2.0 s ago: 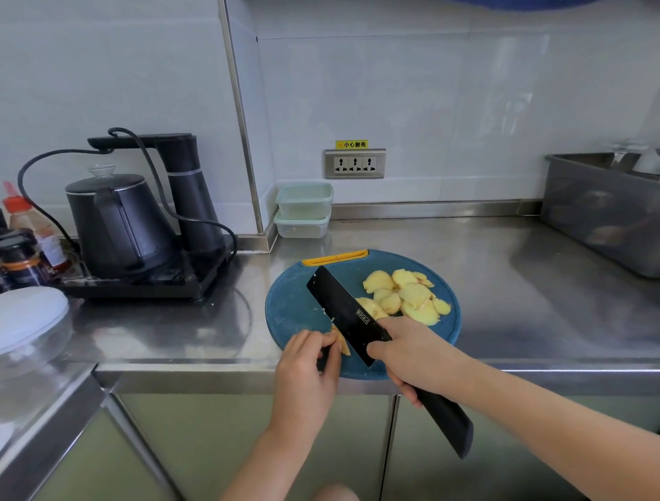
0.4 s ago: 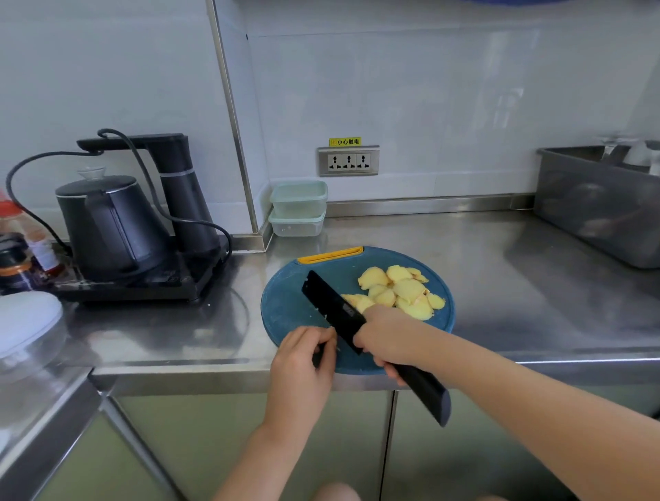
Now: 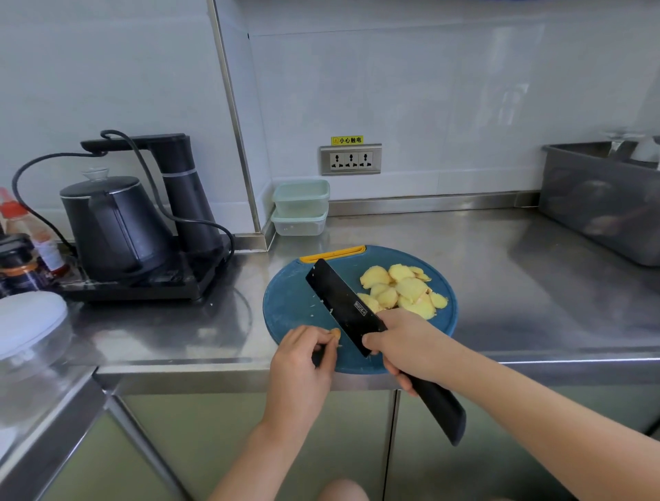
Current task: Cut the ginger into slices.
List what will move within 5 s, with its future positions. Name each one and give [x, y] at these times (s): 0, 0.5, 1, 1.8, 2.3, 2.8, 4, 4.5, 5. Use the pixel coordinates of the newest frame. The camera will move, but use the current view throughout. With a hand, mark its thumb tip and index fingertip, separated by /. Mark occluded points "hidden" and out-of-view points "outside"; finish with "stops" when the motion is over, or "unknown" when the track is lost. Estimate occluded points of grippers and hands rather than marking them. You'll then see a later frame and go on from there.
black kitchen knife: [375, 339] [396, 329] [389, 343] [369, 345] [362, 334] [359, 337] [348, 335] [345, 328] [384, 301]
left hand: [333, 342]/[331, 349] [341, 330]/[347, 321] [347, 341]/[332, 330] [328, 319]/[320, 330] [328, 319]/[323, 330] [327, 322]/[323, 334] [328, 322]/[323, 334] [323, 324]/[323, 337] [325, 329]/[317, 339]
right hand: [367, 340]/[374, 348] [387, 329]/[390, 338] [377, 339]/[381, 348] [360, 335]/[367, 344] [361, 332]/[356, 336] [354, 331]/[354, 339] [345, 332]/[346, 339] [342, 322]/[344, 330] [371, 297]/[383, 301]

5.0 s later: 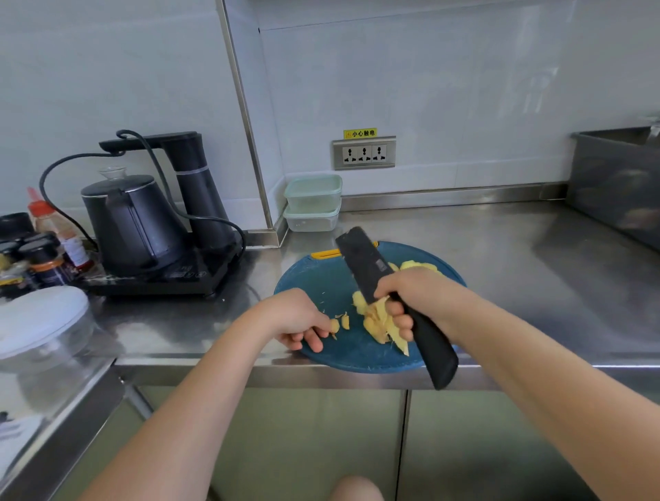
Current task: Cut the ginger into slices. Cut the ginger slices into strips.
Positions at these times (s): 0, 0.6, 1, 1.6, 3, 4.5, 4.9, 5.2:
black kitchen knife: [392, 300] [476, 277] [462, 281] [455, 277] [449, 276] [476, 330] [444, 349] [427, 357]
small stack of ginger slices: [375, 326] [375, 326] [375, 326] [375, 326] [352, 287] [392, 338] stops
left hand: [333, 327]/[324, 336] [388, 315]/[363, 285] [388, 324]/[402, 289] [386, 270]/[387, 270] [345, 290]/[351, 280] [391, 342]/[387, 326] [394, 344]/[391, 315] [395, 346]/[397, 309]
right hand: [378, 295]/[390, 299] [473, 279]/[472, 280] [457, 279]/[457, 279] [455, 282]/[456, 278] [454, 281]/[452, 276] [469, 327]/[462, 329] [440, 350]/[439, 343] [426, 355]/[422, 353]

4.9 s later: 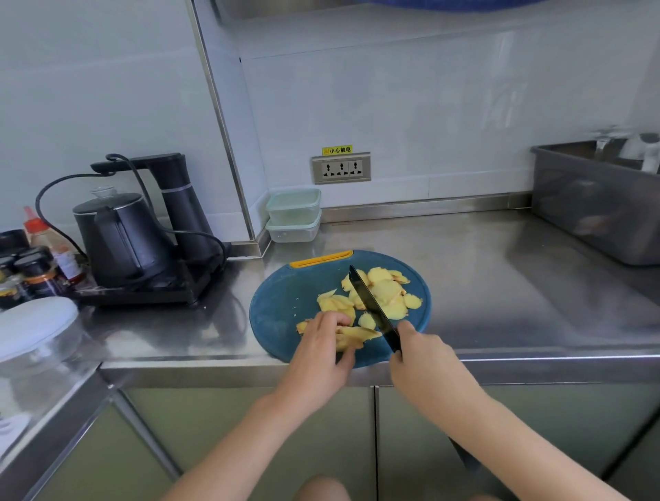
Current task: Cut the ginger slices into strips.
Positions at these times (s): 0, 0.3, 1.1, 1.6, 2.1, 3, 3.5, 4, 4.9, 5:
black kitchen knife: [397, 346] [381, 353] [398, 336] [326, 363] [372, 330] [332, 325] [328, 332] [333, 327] [346, 332] [349, 332]
small stack of ginger slices: [352, 336] [351, 336] [335, 313] [262, 303] [291, 313] [287, 309] [287, 313] [288, 314] [298, 311] [297, 312]
left hand: [355, 343]/[352, 316] [356, 345]/[357, 311] [336, 313]/[339, 303] [260, 294]/[265, 290] [290, 299]/[295, 301] [295, 312]/[290, 300] [288, 329]/[290, 318] [288, 334]/[284, 326] [306, 316]/[289, 293] [303, 319]/[291, 294]
right hand: [393, 347]/[393, 340] [380, 352]/[377, 350] [391, 337]/[387, 337] [316, 351]/[316, 359] [365, 322]/[361, 328] [337, 332]/[336, 326] [326, 351]/[333, 345] [321, 325]/[333, 325] [343, 323]/[344, 329] [346, 320]/[347, 327]

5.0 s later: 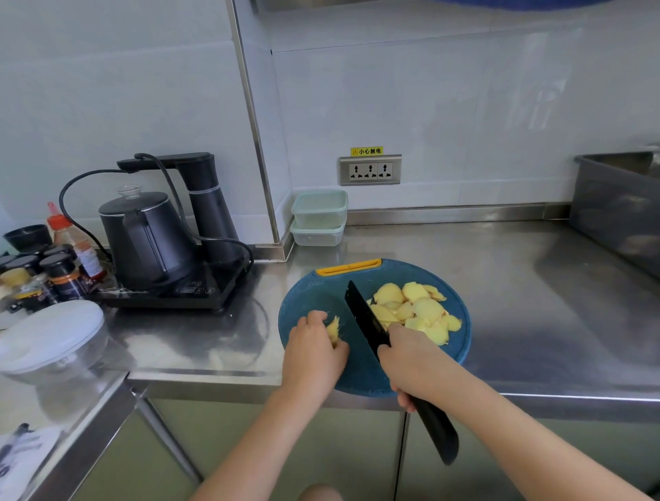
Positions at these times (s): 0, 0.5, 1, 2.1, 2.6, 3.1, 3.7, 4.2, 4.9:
black kitchen knife: [389, 356] [377, 360] [383, 348] [385, 354] [394, 352] [394, 358] [385, 349] [376, 354] [385, 344]
small stack of ginger slices: [332, 331] [343, 339] [347, 344] [347, 346] [349, 349] [341, 343] [347, 345] stops
left hand: [337, 337]/[323, 308] [353, 351]/[329, 315] [349, 354]/[348, 327] [336, 350]/[341, 347] [344, 351]/[346, 341] [343, 358]/[340, 344] [340, 359]/[346, 350] [340, 359]/[346, 345] [345, 356]/[346, 342]
right hand: [387, 345]/[385, 349] [373, 349]/[373, 355] [373, 339]/[373, 347] [374, 338]/[375, 343] [384, 335]/[383, 340] [383, 341]/[383, 346] [375, 334]/[376, 341] [367, 352]/[370, 350] [376, 331]/[381, 344]

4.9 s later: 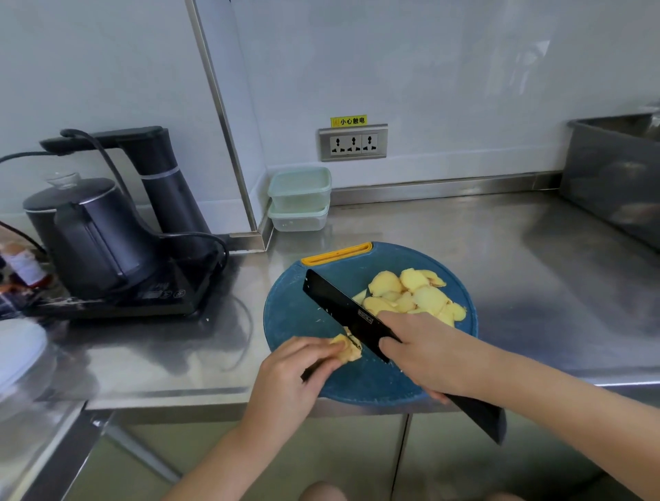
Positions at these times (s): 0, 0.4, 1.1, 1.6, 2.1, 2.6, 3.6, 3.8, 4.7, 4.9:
black kitchen knife: [390, 346] [383, 350] [385, 358] [383, 353] [383, 361] [385, 358] [374, 368] [378, 365] [379, 367] [374, 369]
left hand: [345, 363]/[344, 345] [338, 363]/[344, 344] [337, 364]/[340, 348] [340, 361]/[343, 347] [340, 362]/[341, 347] [340, 365]/[339, 351] [340, 362]/[341, 349] [333, 360]/[339, 346] stops
right hand: [379, 332]/[385, 347] [372, 338]/[379, 352] [381, 356]/[381, 364] [373, 341]/[375, 353] [372, 351]/[371, 358] [380, 357]/[381, 366] [367, 361]/[370, 373] [376, 367]/[376, 375] [371, 358]/[371, 369] [366, 361]/[371, 374]

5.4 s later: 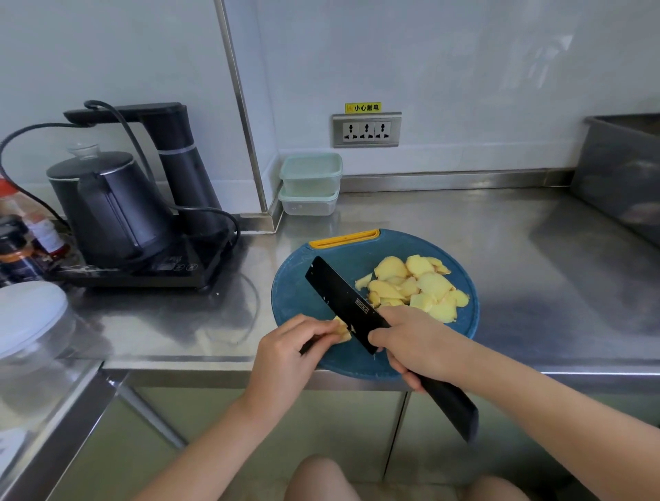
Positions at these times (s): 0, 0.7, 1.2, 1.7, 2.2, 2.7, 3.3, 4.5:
black kitchen knife: [379, 337] [382, 334] [380, 337] [378, 343] [366, 342] [378, 335] [374, 341] [371, 336]
right hand: [376, 340]/[379, 347] [376, 328]/[377, 340] [372, 330]/[379, 346] [367, 331]/[371, 347] [361, 339]/[364, 350] [371, 331]/[377, 341] [372, 335]/[374, 348] [368, 333]/[367, 342]

